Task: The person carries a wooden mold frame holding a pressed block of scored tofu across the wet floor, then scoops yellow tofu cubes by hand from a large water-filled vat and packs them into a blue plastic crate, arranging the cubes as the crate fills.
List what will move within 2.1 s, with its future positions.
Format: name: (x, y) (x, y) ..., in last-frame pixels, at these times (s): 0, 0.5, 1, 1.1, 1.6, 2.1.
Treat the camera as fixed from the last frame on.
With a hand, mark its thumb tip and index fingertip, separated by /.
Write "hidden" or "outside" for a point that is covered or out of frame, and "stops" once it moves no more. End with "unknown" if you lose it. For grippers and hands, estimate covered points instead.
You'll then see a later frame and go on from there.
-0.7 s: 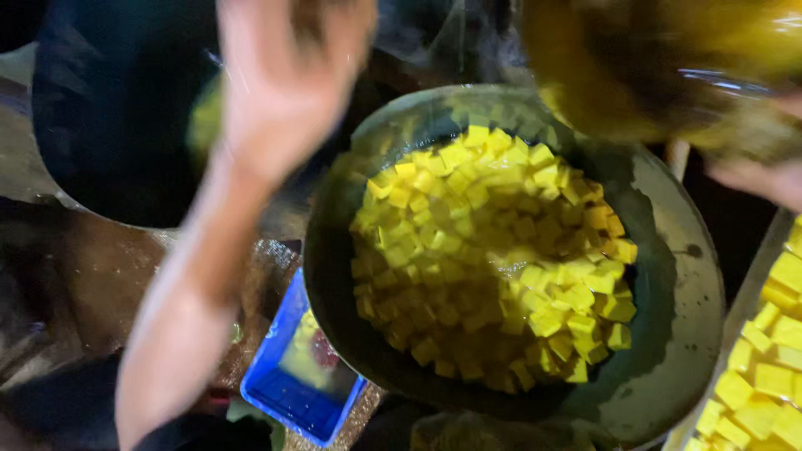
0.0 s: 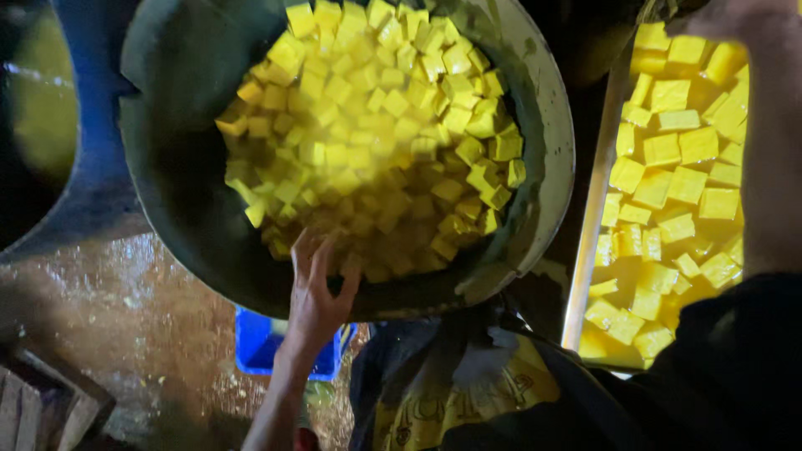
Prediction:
large green basin of yellow tofu cubes: (355, 132) (354, 116) (379, 199) (374, 172) (363, 120) (360, 214)
left hand: (354, 267)/(335, 233) (377, 196)/(361, 179) (420, 323)/(400, 321) (403, 327)/(380, 327) (529, 119)/(505, 98) (379, 309)/(360, 295)
right hand: (670, 35)/(692, 12) (611, 26)/(636, 23) unknown

